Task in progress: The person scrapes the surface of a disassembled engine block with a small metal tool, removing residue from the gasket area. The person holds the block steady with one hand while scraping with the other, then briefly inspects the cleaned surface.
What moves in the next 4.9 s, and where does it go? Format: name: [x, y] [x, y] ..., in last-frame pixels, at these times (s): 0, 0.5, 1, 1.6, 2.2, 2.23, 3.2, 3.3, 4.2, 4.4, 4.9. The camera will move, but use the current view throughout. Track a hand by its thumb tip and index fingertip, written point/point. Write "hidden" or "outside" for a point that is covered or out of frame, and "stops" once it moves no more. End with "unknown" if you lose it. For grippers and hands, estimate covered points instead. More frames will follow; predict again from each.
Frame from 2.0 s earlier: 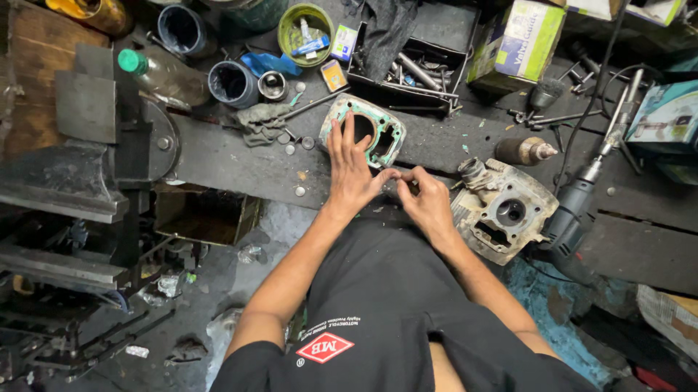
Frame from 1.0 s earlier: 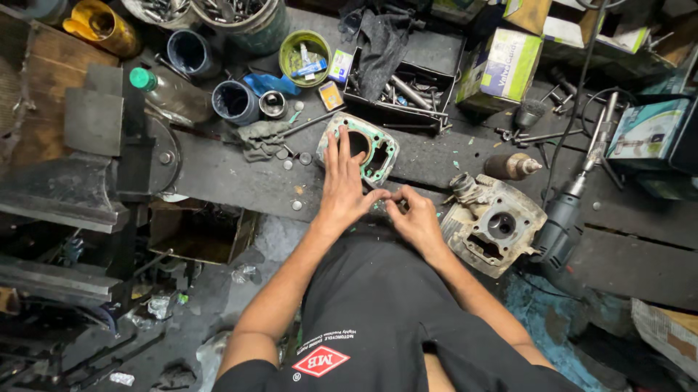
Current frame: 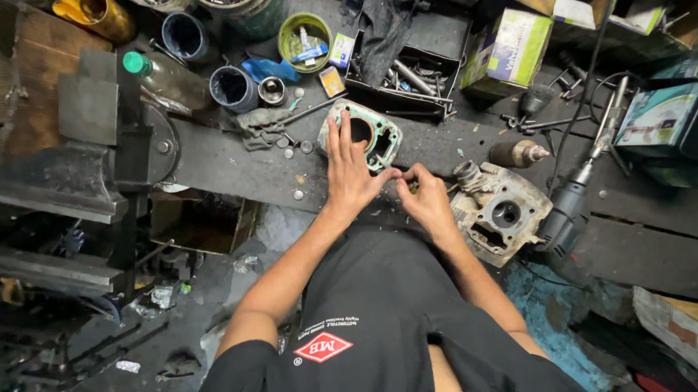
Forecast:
small thin metal scraper: [402, 177] [400, 178] [398, 176] [397, 176] [396, 187] [397, 186] [402, 180] [401, 186] [427, 172] [431, 172] [394, 179]
left hand: [397, 176]/[358, 141] [397, 173]/[357, 140] [396, 174]/[358, 143] [398, 175]/[359, 145] [393, 183]/[361, 143] [394, 180]/[360, 142] [397, 174]/[358, 143] [398, 177]/[358, 144] [378, 182]/[360, 144] [371, 180]/[351, 154] [390, 183]/[359, 122]
right hand: [397, 182]/[404, 181] [395, 182]/[402, 181] [396, 182]/[403, 182] [395, 184]/[402, 183] [395, 188]/[402, 187] [396, 187]/[402, 186] [399, 184]/[406, 183] [399, 183]/[406, 181] [427, 165]/[424, 165] [435, 167]/[424, 167] [398, 185]/[402, 177]

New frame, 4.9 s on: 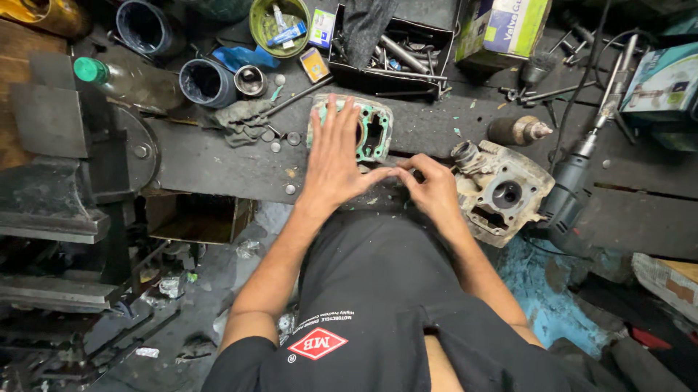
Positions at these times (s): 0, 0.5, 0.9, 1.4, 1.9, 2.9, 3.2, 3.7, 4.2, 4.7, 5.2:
small thin metal scraper: [394, 167] [396, 165] [393, 166] [395, 167] [396, 167] [400, 159] [400, 157] [397, 156] stops
left hand: [389, 174]/[352, 109] [391, 164]/[359, 105] [390, 162]/[361, 107] [392, 164]/[365, 109] [394, 163]/[367, 107] [397, 157]/[378, 109] [395, 154]/[374, 106] [393, 154]/[366, 101] [392, 154]/[370, 108] stops
right hand: [399, 173]/[403, 164] [393, 170]/[398, 165] [393, 168]/[396, 161] [396, 169]/[398, 163] [396, 171]/[400, 165] [399, 162]/[403, 158] [399, 162]/[403, 157] [397, 161]/[401, 157] [395, 165]/[400, 161] [395, 161]/[400, 155] [399, 159]/[403, 153]

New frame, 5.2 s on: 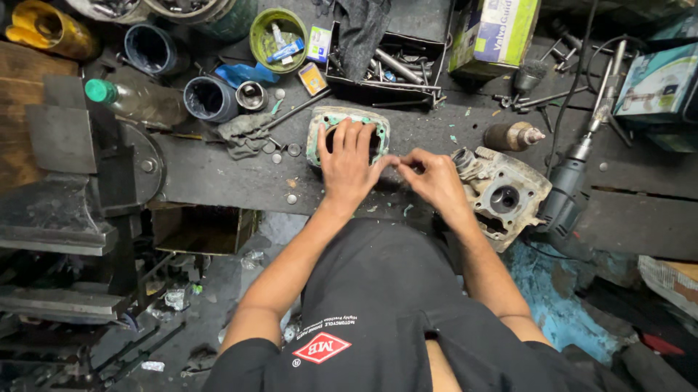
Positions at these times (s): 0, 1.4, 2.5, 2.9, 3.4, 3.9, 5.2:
small thin metal scraper: [398, 162] [419, 140] [390, 168] [387, 166] [393, 169] stops
left hand: [396, 161]/[371, 122] [387, 161]/[363, 142] [385, 169]/[370, 118] [389, 167]/[373, 122] [392, 168]/[369, 115] [395, 161]/[371, 121] [389, 168]/[370, 124]
right hand: [400, 168]/[404, 163] [413, 150]/[420, 144] [390, 172]/[395, 166] [392, 171]/[396, 166] [394, 173]/[399, 167] [399, 171]/[404, 165] [393, 174]/[399, 166]

